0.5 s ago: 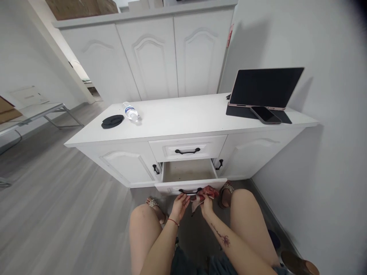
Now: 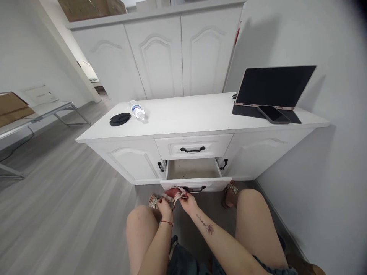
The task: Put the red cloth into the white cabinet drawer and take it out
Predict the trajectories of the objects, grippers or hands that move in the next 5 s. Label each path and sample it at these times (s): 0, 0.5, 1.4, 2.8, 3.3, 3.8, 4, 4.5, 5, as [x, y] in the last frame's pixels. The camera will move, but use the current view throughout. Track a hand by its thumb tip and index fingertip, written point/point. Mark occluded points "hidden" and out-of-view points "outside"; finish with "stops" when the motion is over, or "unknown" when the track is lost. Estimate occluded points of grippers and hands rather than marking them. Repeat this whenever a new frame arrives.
red patterned cloth: [176, 193] [178, 192] [222, 191] [213, 193] [210, 189] [206, 195] [203, 200] [205, 197] [206, 197]
white drawer with black handle: [195, 186] [195, 186] [195, 184] [192, 165] stops
right hand: [183, 192]/[187, 191] [188, 187]/[190, 184] [232, 189]/[233, 185] [215, 189]/[217, 189] [215, 189]/[215, 189] [211, 189]/[209, 188] [209, 195]/[207, 194] [213, 184]/[209, 184] [214, 185]/[210, 184]

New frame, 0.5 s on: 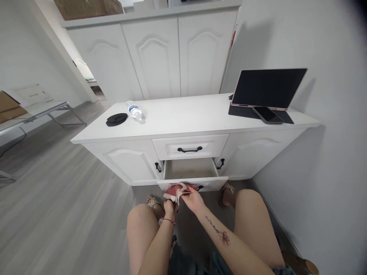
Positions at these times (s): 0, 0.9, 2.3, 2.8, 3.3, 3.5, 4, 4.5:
red patterned cloth: [175, 192] [219, 191] [210, 192] [208, 189] [203, 195] [200, 199] [202, 197] [203, 196]
white drawer with black handle: [193, 184] [192, 184] [189, 166] stops
left hand: [176, 196]/[174, 194] [190, 189]/[187, 190] [187, 168]/[185, 168] [193, 172]/[193, 175] [196, 193]/[195, 186] stops
right hand: [185, 187]/[187, 184] [228, 188]/[229, 185] [212, 188]/[214, 188] [212, 189]/[212, 188] [208, 188]/[206, 188] [206, 195]/[204, 194] [210, 184]/[206, 183] [211, 184]/[207, 184]

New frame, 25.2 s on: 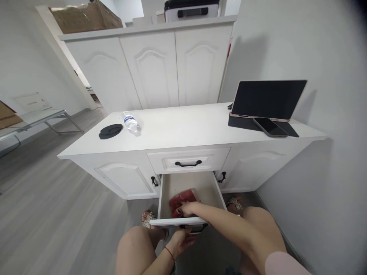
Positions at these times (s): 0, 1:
red patterned cloth: [182, 202] [178, 180]
right hand: [186, 219]/[179, 216] [176, 189]/[170, 182]

